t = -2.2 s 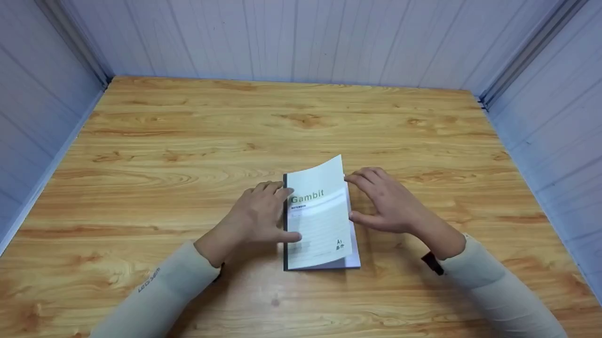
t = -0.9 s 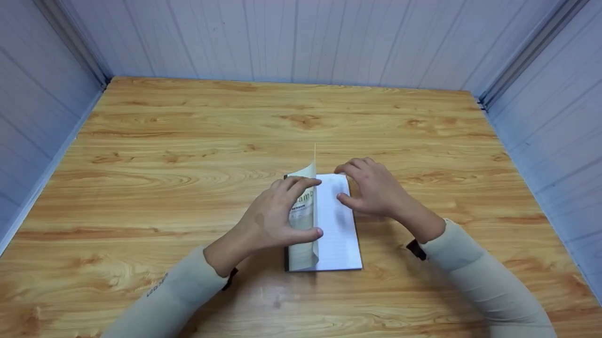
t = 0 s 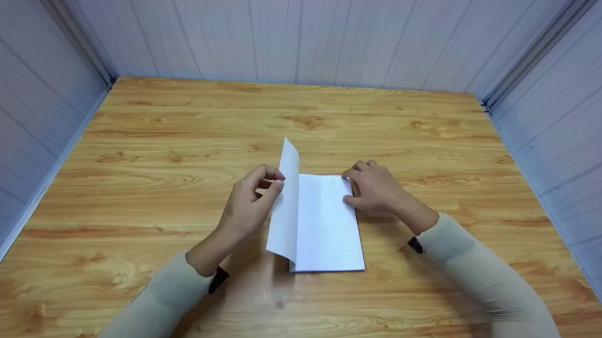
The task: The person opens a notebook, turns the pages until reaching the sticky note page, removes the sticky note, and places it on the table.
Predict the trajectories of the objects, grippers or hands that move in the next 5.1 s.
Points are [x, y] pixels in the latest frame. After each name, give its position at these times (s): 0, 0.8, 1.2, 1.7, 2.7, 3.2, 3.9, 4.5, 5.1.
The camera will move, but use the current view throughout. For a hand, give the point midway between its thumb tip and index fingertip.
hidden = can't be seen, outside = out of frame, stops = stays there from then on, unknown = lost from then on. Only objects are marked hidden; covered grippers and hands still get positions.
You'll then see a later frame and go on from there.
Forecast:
right hand: [341, 186] [339, 187] [339, 187] [339, 188] [339, 189] [339, 189] [343, 178] [341, 176] [324, 182]

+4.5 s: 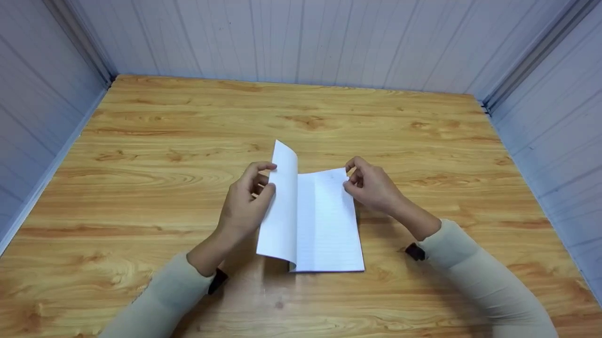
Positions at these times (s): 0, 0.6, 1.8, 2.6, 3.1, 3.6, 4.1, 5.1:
right hand: [342, 177] [325, 182] [298, 201] [323, 193] [339, 187] stops

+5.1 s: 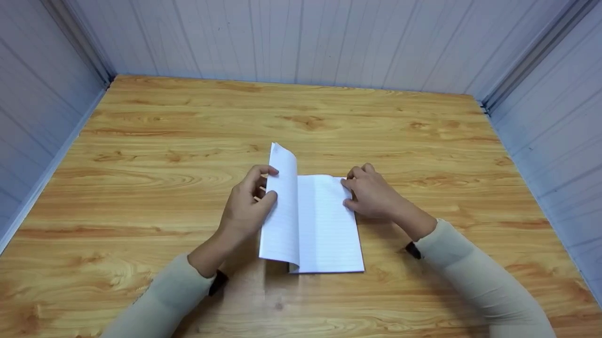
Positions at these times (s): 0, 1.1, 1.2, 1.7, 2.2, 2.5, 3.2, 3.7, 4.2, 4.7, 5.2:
right hand: [339, 190] [339, 182] [341, 179] [343, 177] [340, 177] [331, 178] [311, 196] [305, 202] [303, 207] [306, 204] [321, 204]

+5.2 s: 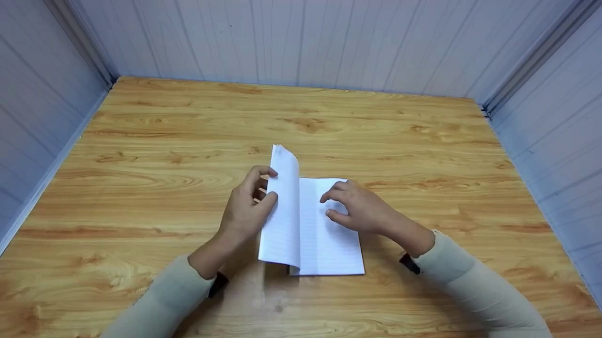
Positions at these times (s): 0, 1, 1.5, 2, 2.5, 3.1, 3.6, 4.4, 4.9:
right hand: [321, 206] [340, 200] [343, 198] [343, 198] stops

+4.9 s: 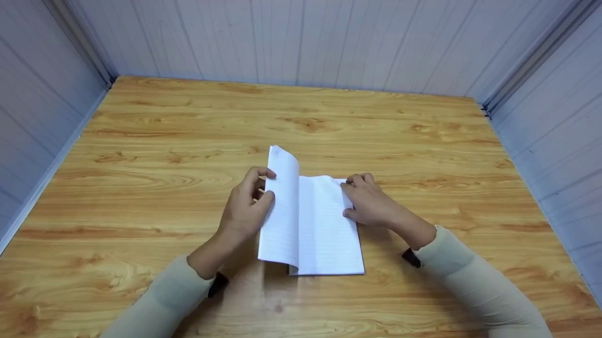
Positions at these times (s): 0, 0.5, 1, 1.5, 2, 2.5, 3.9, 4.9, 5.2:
right hand: [338, 196] [336, 190] [343, 175] [337, 181] [328, 184] [317, 195] [301, 206] [299, 208] [311, 203]

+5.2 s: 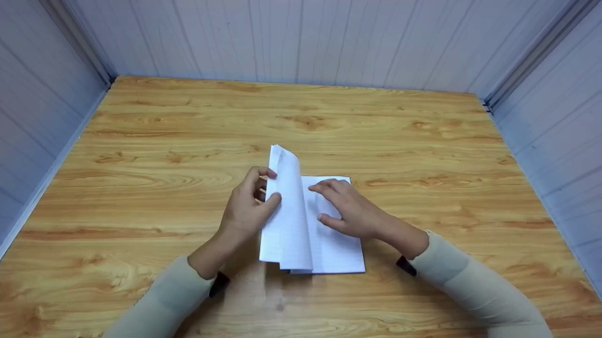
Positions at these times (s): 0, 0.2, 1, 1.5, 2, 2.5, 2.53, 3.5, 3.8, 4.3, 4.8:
right hand: [311, 201] [319, 200] [338, 197] [338, 196] [340, 196] [340, 196] [340, 196] [337, 196] [335, 195] [345, 183] [339, 185]

